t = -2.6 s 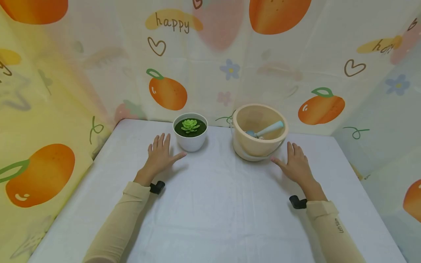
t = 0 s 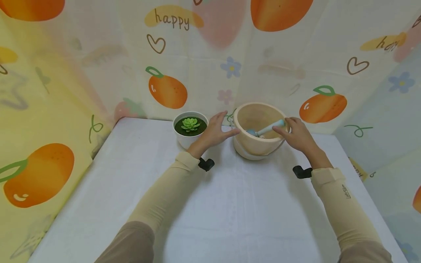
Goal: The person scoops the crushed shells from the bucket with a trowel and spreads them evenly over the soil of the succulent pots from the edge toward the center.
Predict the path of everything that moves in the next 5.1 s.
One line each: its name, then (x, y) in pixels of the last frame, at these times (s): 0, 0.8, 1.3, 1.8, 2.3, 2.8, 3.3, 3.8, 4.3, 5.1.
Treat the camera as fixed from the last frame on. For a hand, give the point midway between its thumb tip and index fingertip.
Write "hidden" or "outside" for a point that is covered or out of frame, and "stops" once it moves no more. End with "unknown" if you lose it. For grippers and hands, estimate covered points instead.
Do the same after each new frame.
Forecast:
light blue trowel: (265, 130) (264, 127) (261, 124) (264, 120) (266, 121) (261, 120) (259, 120) (260, 122) (262, 122) (265, 120)
right hand: (275, 123) (273, 120) (263, 115) (266, 109) (265, 110) (261, 109) (258, 110) (259, 111) (264, 109) (274, 105)

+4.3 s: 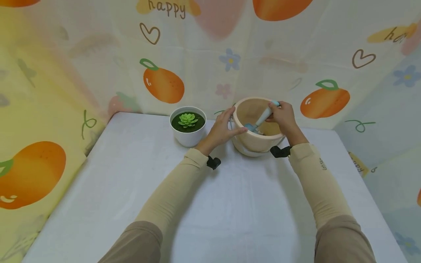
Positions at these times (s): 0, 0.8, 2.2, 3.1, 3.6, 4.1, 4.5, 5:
light blue trowel: (262, 118) (266, 116) (275, 110) (279, 108) (278, 107) (274, 104) (268, 104) (256, 102)
right hand: (264, 104) (275, 101) (294, 98) (301, 95) (300, 94) (295, 92) (289, 91) (277, 89)

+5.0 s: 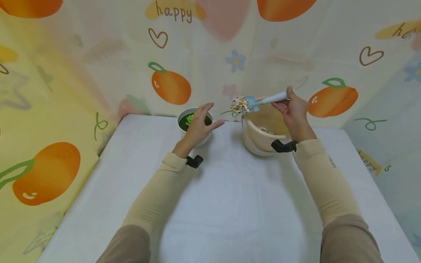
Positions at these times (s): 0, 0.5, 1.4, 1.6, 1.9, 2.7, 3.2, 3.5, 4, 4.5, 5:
light blue trowel: (262, 102) (252, 101) (234, 101) (230, 102) (223, 102) (212, 107) (210, 109) (210, 110) (208, 110) stops
left hand: (215, 112) (207, 113) (190, 118) (187, 118) (184, 119) (182, 122) stops
right hand: (282, 88) (271, 89) (252, 89) (247, 89) (241, 90) (228, 94) (225, 95) (224, 96) (221, 97) (218, 95) (217, 95)

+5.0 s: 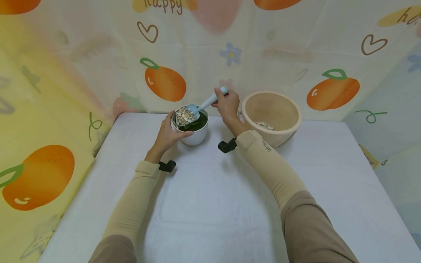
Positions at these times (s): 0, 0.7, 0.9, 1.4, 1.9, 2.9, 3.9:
right hand: (213, 91) (211, 92) (209, 92) (208, 92) (203, 94) (207, 92) (203, 93)

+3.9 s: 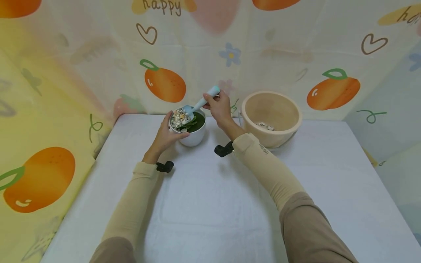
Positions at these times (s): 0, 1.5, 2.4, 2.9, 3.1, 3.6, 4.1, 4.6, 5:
right hand: (202, 94) (199, 94) (196, 95) (194, 95) (194, 95) (195, 96) (193, 94) (195, 92) (195, 95)

